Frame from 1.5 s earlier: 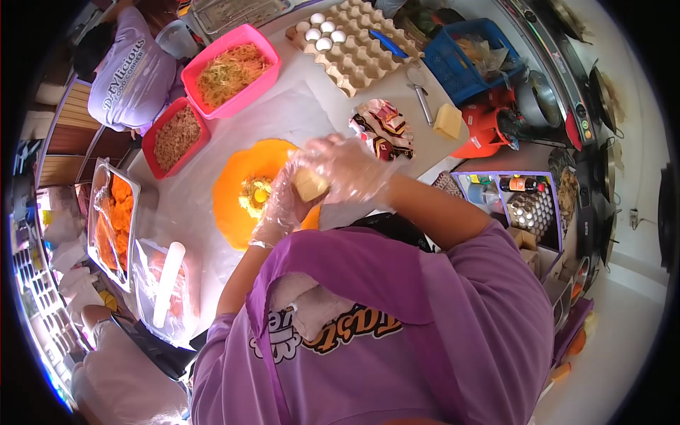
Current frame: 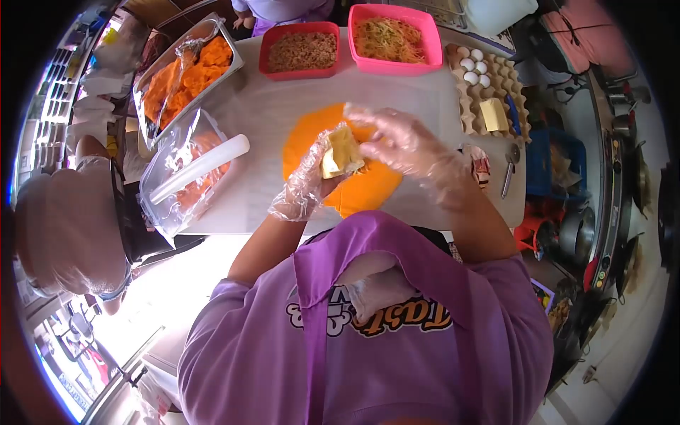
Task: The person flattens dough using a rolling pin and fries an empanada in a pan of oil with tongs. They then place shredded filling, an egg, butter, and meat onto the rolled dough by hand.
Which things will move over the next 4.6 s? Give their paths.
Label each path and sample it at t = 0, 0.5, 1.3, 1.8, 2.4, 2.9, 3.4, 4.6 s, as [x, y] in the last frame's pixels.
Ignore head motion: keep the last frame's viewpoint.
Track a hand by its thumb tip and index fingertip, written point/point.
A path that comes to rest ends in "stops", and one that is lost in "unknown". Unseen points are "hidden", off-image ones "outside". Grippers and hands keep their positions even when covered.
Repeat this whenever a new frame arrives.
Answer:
butter block in open wrapper: [340, 152] [309, 177] [305, 181] [287, 196] [282, 207] [260, 199] [276, 190] [296, 203]
small piece of butter: hidden hidden hidden [355, 143] [360, 147] [363, 138] [340, 155] hidden
left hand: [319, 134]/[345, 130] [307, 164]/[333, 146] [321, 165]/[322, 158] [293, 169]/[303, 169] [286, 180]/[293, 176] [256, 179]/[271, 176] [264, 172]/[288, 169] [300, 174]/[308, 171]
right hand: [372, 144]/[359, 111] [323, 178]/[306, 155] [326, 166]/[313, 153] [346, 148]/[339, 137] [347, 150]/[346, 157] [362, 138]/[358, 130] [337, 152]/[330, 145] [303, 183]/[292, 174]

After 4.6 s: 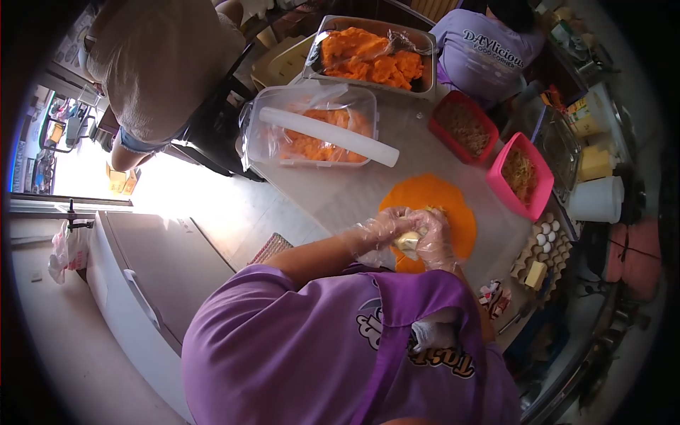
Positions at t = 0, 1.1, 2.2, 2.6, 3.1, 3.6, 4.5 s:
butter block in open wrapper: [407, 240] [419, 243] [391, 217] [384, 207] [390, 212] [412, 222] [515, 272]
small piece of butter: hidden hidden hidden [460, 224] [441, 219] [440, 221] [439, 226]
left hand: [421, 222]/[420, 222] [427, 226]/[419, 221] [394, 199]/[394, 198] [379, 187]/[387, 189] [384, 192]/[392, 193] [403, 198]/[413, 198] [396, 194]/[396, 181]
right hand: [413, 228]/[413, 216] [432, 227]/[430, 220] [446, 222]/[440, 224] [456, 224]/[457, 216] [444, 226]/[442, 221] [451, 222]/[447, 209] [512, 261]/[527, 262]

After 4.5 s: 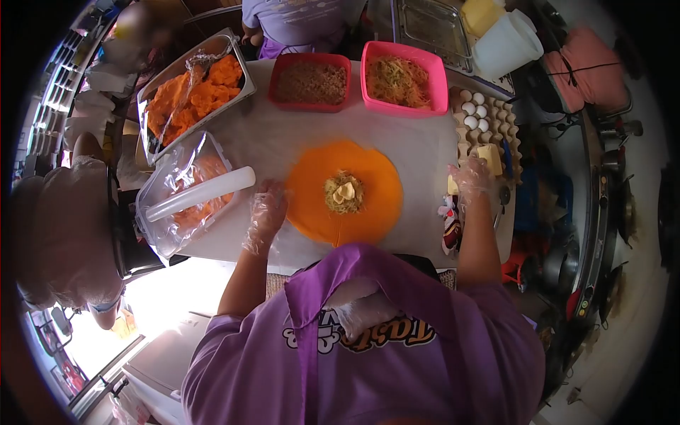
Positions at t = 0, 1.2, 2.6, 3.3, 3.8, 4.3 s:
right hand: [450, 166]/[468, 156] [302, 95]/[301, 81] [338, 200]/[335, 189] [351, 193]/[340, 187] [352, 191]/[347, 186] [311, 94]/[313, 70]

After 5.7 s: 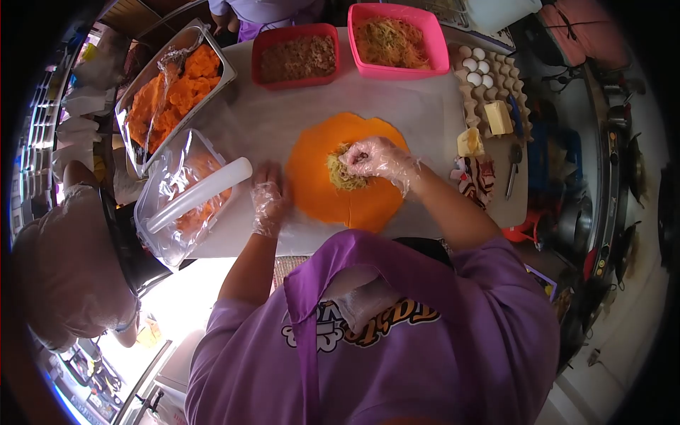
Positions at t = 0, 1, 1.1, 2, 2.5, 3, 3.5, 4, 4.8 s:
pinch of minced meat: hidden hidden hidden hidden hidden [344, 123] [360, 163] [358, 162] [353, 161]
right hand: [350, 167]/[351, 164] [361, 159]/[354, 154] [363, 157]/[359, 153] [310, 61]/[318, 64] [319, 61]/[317, 59] [348, 131]/[345, 126] [362, 168]/[357, 160] [362, 160]/[365, 162] [363, 158]/[365, 163]

